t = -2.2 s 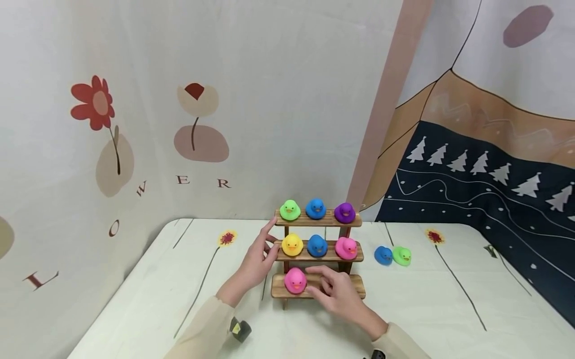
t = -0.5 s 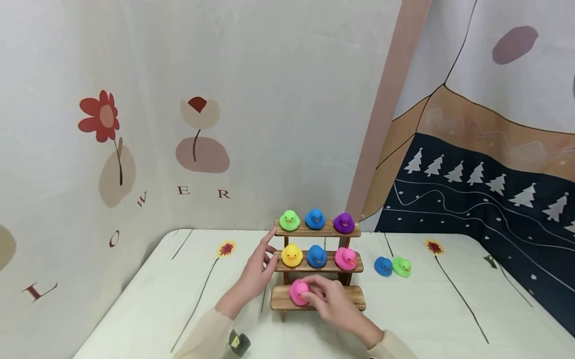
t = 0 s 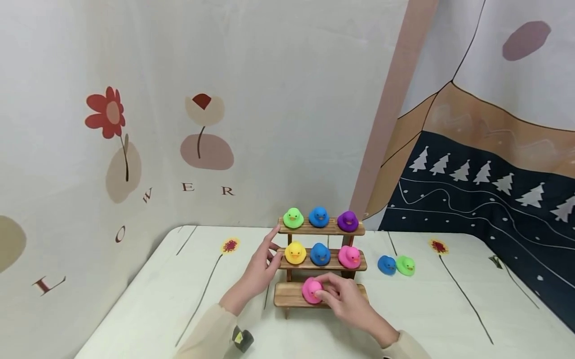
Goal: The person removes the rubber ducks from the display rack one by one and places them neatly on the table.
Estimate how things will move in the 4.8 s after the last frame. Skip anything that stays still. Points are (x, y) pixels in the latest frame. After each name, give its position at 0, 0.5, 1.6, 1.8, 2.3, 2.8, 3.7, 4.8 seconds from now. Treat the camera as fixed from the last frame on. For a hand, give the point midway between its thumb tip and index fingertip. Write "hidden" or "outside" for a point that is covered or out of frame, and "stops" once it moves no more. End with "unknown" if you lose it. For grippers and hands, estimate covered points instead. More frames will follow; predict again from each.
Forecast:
pink rubber duck: (312, 290) (322, 291) (342, 290) (346, 290) (352, 291) (363, 292) (374, 282) (399, 267)
right hand: (305, 289) (315, 290) (336, 290) (341, 290) (346, 291) (357, 290) (369, 283) (398, 267)

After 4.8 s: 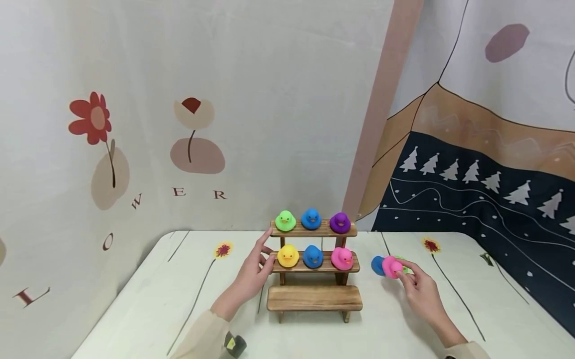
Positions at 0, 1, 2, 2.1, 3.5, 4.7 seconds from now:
pink rubber duck: (392, 267) (416, 264) stops
right hand: (391, 267) (417, 263) (418, 265) (417, 265) (420, 259) (381, 253)

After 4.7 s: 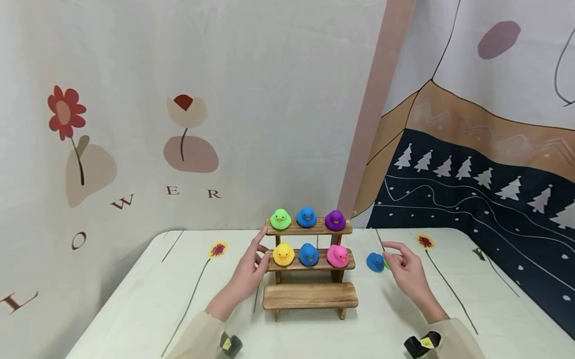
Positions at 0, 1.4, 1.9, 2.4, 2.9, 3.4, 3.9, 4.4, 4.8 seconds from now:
pink rubber duck: (338, 256) (337, 255) (337, 255) (341, 258) (345, 260) (352, 262) (362, 263) (368, 265) (374, 267)
right hand: (376, 250) (333, 255) (333, 254) (336, 257) (341, 259) (348, 262) (358, 264) (365, 265) (369, 267)

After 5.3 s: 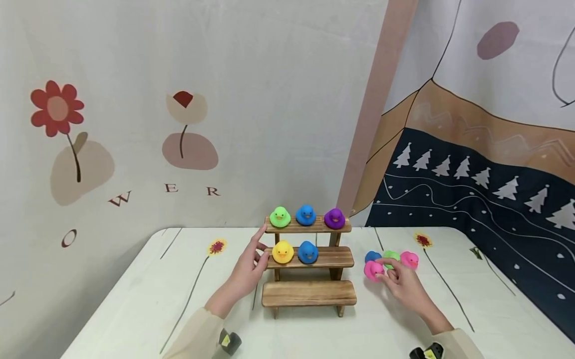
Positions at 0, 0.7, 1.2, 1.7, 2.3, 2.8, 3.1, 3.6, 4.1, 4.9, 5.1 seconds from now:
right hand: (369, 270) (371, 275) (372, 275) (374, 274) (372, 267) (362, 266) (357, 265) (345, 258) (336, 259) (329, 255) (326, 254)

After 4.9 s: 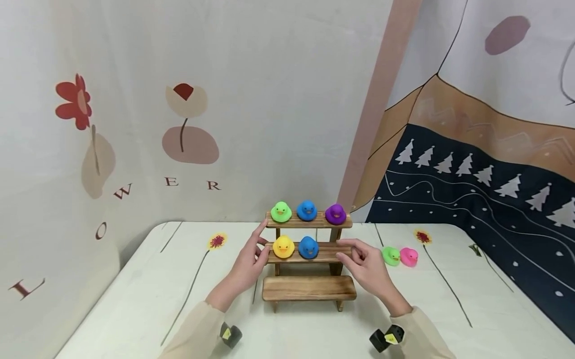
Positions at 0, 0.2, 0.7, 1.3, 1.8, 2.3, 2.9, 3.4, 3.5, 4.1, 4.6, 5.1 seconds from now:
blue rubber duck: (308, 248) (308, 248) (308, 248) (308, 248) (309, 247) (312, 250) (317, 251) (324, 253) (326, 254) (334, 255) (345, 256) (352, 256)
right hand: (329, 252) (326, 251) (314, 248) (307, 250) (302, 250) (306, 251) (312, 253) (318, 255) (320, 256) (330, 257) (341, 258) (349, 259)

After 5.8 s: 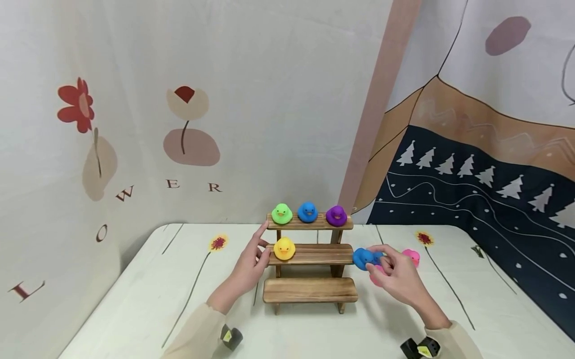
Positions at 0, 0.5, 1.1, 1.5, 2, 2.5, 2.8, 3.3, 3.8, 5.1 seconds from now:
blue rubber duck: (363, 259) (371, 259) (382, 261) (388, 260) (394, 263) (398, 269) (398, 271) (398, 275) stops
right hand: (359, 260) (367, 260) (379, 261) (386, 259) (391, 264) (395, 266) (394, 269) stops

